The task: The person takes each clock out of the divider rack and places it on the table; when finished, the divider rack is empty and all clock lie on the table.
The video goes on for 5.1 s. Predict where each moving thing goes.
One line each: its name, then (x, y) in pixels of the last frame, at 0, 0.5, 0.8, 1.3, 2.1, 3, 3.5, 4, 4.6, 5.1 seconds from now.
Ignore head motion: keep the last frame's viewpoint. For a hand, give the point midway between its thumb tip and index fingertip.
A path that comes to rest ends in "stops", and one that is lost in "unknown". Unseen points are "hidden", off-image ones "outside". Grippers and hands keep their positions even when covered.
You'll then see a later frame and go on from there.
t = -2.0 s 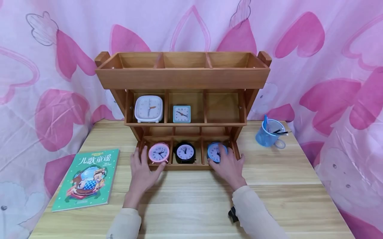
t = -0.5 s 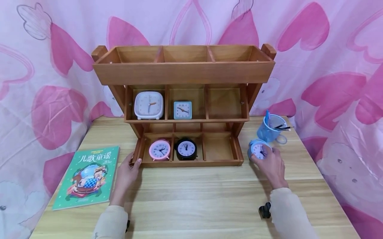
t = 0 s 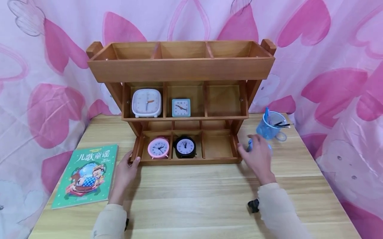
round black alarm clock: (185, 147) (185, 147) (185, 147) (187, 143) (283, 151) (287, 158) stops
right hand: (245, 141) (192, 147) (182, 148) (185, 144) (286, 152) (267, 144) (178, 146) (154, 147) stops

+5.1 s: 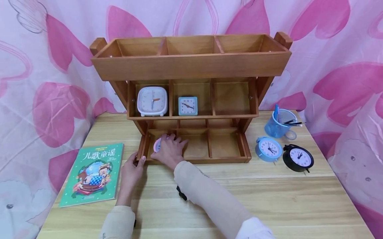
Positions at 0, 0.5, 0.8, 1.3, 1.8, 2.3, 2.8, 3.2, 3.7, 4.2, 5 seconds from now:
round pink alarm clock: (163, 145) (163, 139) (208, 141) (313, 166) (326, 183) (326, 182) (329, 185) stops
small square teal clock: (188, 106) (188, 106) (188, 106) (188, 106) (188, 106) (188, 106) (188, 106) (188, 106) (188, 105) (208, 105) (275, 172)
right hand: (158, 145) (161, 141) (206, 142) (312, 164) (328, 180) (323, 175) (237, 117) (196, 100) (195, 100) (218, 95) (284, 166)

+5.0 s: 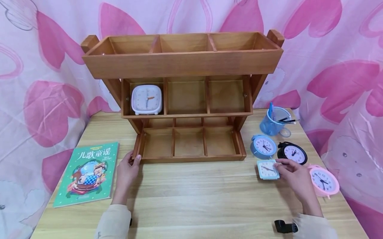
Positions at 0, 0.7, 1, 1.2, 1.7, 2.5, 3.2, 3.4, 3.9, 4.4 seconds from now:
white rounded square clock: (147, 100) (147, 100) (147, 100) (147, 100) (147, 99) (146, 98) (220, 137) (258, 161) (305, 195) (296, 194)
right hand: (279, 163) (277, 159) (226, 124) (184, 107) (148, 94) (149, 86) (231, 122) (270, 149) (321, 185) (310, 186)

